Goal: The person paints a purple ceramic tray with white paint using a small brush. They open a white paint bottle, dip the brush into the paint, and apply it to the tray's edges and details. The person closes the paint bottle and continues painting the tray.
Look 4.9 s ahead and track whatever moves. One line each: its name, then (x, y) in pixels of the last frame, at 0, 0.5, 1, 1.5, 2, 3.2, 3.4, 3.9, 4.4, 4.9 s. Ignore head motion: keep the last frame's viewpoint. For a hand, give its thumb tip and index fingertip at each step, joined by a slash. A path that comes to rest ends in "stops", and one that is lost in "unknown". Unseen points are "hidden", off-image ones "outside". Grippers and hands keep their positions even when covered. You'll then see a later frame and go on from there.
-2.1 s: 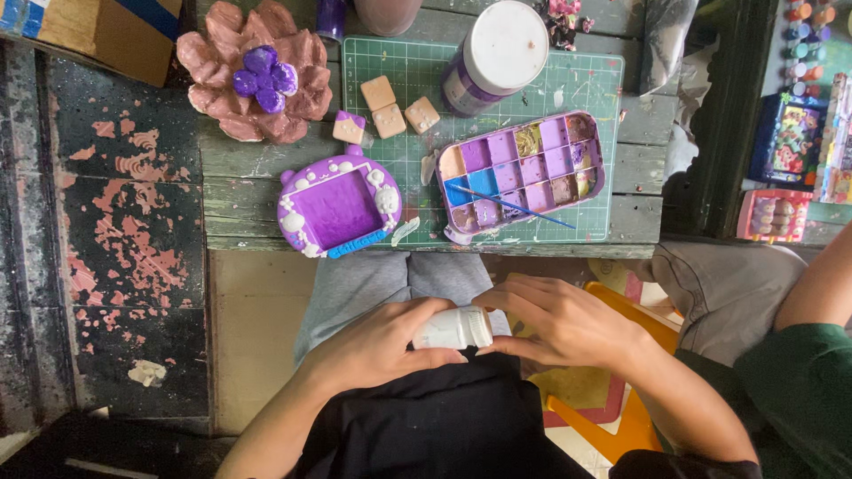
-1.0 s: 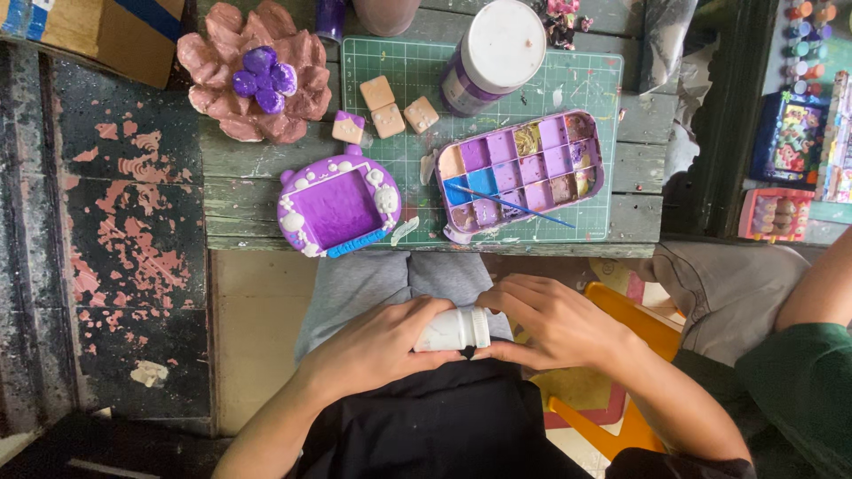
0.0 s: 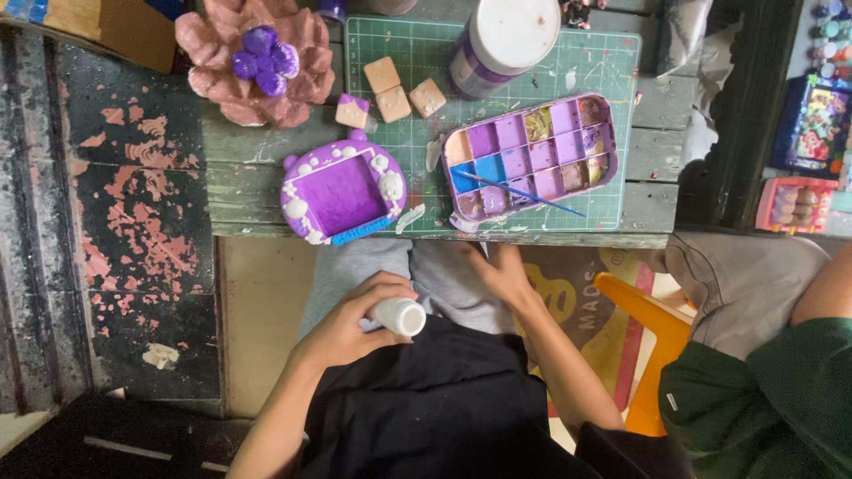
small white paint bottle: (398, 315) (400, 323) (419, 330) (422, 335) (427, 313) (437, 306) (433, 315) (431, 327) (432, 315) (441, 317)
left hand: (417, 344)/(420, 295) (419, 349)/(423, 301) (423, 357)/(421, 310) (425, 358)/(428, 313) (430, 341)/(431, 295) (435, 333)/(440, 286) (429, 338)/(438, 295) (428, 354)/(436, 315) (433, 348)/(431, 315) (439, 347)/(437, 304)
right hand: (455, 236)/(455, 209) (422, 240)/(427, 222) (450, 349)/(449, 318) (451, 353)/(453, 313) (459, 333)/(456, 302) (464, 327)/(467, 288) (457, 340)/(469, 297) (455, 350)/(463, 302) (458, 347)/(467, 293) (467, 324)/(473, 313)

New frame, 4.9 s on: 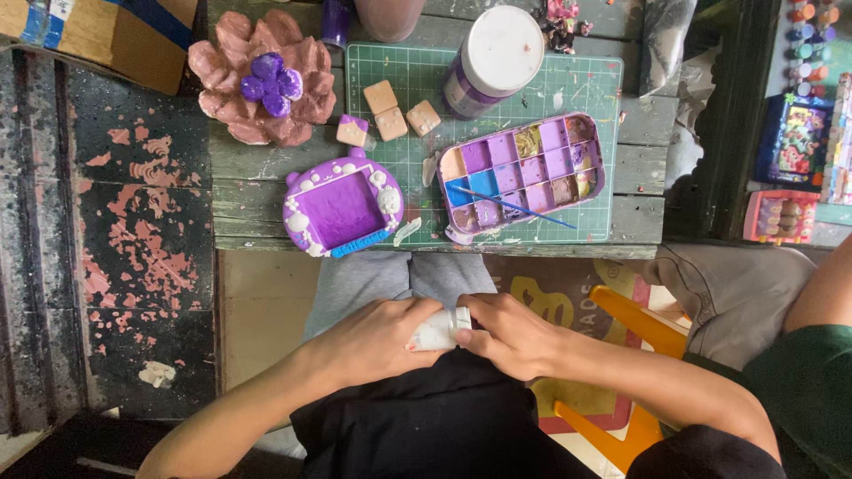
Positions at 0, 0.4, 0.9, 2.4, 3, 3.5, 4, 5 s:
small white paint bottle: (439, 329) (462, 309) (565, 55) (564, 43) stops
thin blue paintbrush: (513, 206) (513, 206) (513, 206) (513, 206) (513, 206) (513, 206) (515, 205) (539, 183)
small white and purple scrap of dried paint: hidden hidden (454, 299) (476, 252) (467, 273) (456, 266) (447, 273) (412, 294)
left hand: (438, 358)/(435, 316) (456, 346)/(452, 272) (453, 314)/(445, 297) (478, 261)/(454, 240) (474, 284)/(455, 255) (460, 277)/(463, 254) (454, 284)/(459, 266) (422, 299)/(433, 293)
right hand: (464, 334)/(470, 324) (498, 322)/(520, 303) (554, 70)/(615, 69) (545, 288)/(538, 272) (513, 307)/(523, 288) (568, 207)/(594, 189) (563, 209)/(577, 198) (555, 160)/(553, 161)

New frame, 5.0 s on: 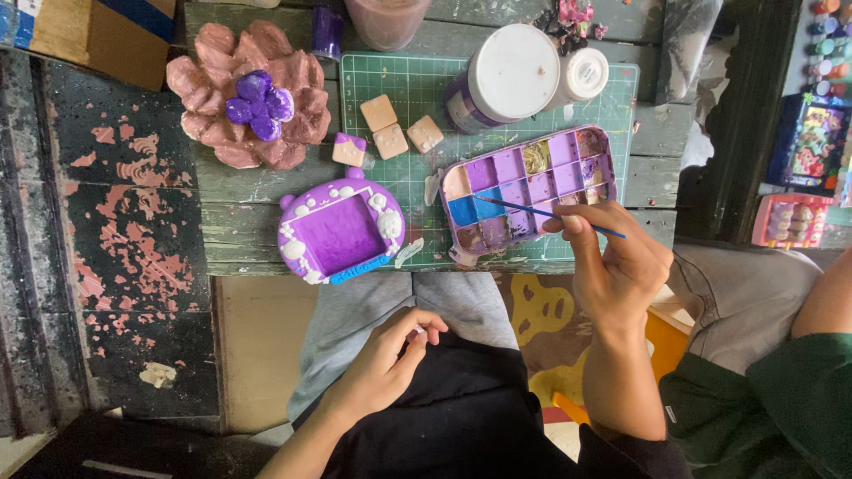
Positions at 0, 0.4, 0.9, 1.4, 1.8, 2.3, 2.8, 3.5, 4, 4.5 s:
thin blue paintbrush: (550, 216) (540, 217) (528, 226) (533, 273) (510, 290) (534, 223) (405, 326) (391, 321) stops
left hand: (428, 336)/(439, 330) (410, 336)/(426, 327) (374, 334)/(391, 322) (323, 306)/(236, 216) (332, 298)/(257, 199) (339, 286)/(258, 207) (343, 282)/(275, 210) (343, 280)/(267, 206) stops
right hand: (571, 209)/(568, 207) (566, 215)/(560, 211) (565, 222)/(557, 221) (618, 267)/(589, 273) (592, 289)/(561, 289) (587, 224)/(578, 222) (448, 351)/(452, 332) (425, 349)/(434, 331) stops

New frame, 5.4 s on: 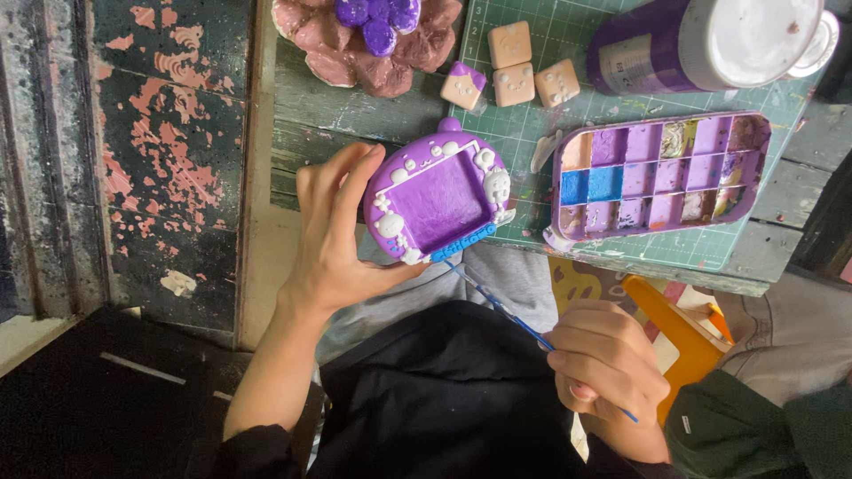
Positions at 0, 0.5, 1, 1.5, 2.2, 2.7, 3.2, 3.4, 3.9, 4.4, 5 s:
thin blue paintbrush: (541, 341) (537, 340) (582, 310) (581, 306) (577, 311) (580, 308) (570, 307) stops
purple ceramic tray with white decorations: (437, 198) (436, 197) (444, 211) stops
left hand: (429, 253)/(374, 153) (431, 251)/(374, 152) (457, 263)/(380, 178) (459, 267)/(389, 185) stops
right hand: (559, 365)/(552, 341) (570, 378)/(557, 349) (660, 332)/(621, 314) (654, 326)/(619, 309) (644, 330)/(612, 314) (645, 329)/(614, 311) (632, 325)/(602, 307) stops

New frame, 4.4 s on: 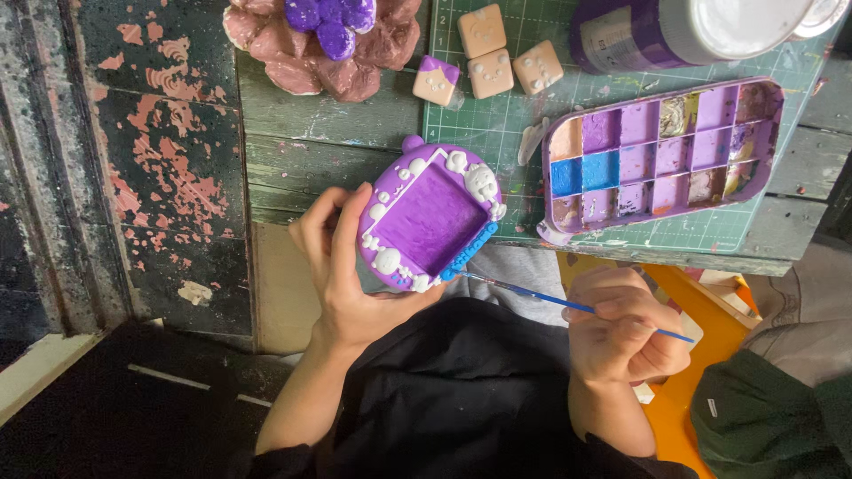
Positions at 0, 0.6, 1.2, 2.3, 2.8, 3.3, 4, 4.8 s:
thin blue paintbrush: (574, 305) (571, 305) (565, 308) (586, 299) (574, 293) (573, 294) (578, 293) (585, 290)
right hand: (639, 327)/(606, 307) (638, 326)/(608, 306) (632, 326)/(602, 305) (659, 321)/(625, 302) (642, 309)/(612, 292) (643, 308)/(614, 295) (650, 312)/(619, 295) (660, 309)/(628, 292)

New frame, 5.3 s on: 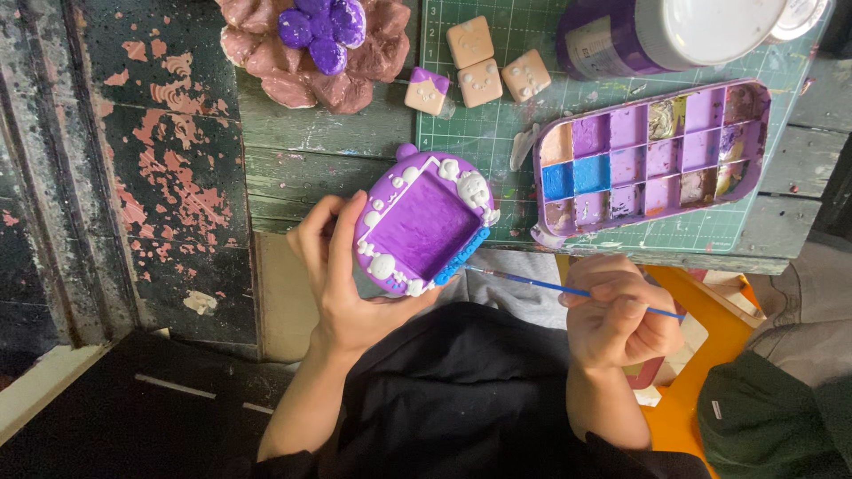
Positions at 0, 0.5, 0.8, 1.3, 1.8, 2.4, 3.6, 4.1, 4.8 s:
thin blue paintbrush: (571, 290) (577, 292) (575, 293) (573, 292) (678, 256) (644, 256) (573, 318) (575, 319) (577, 325)
right hand: (638, 305)/(609, 292) (645, 309)/(618, 290) (642, 307)/(614, 290) (639, 306)/(613, 290) (748, 303)/(723, 275) (688, 293)/(666, 276) (630, 361)/(598, 329) (629, 361)/(600, 332) (634, 372)/(604, 336)

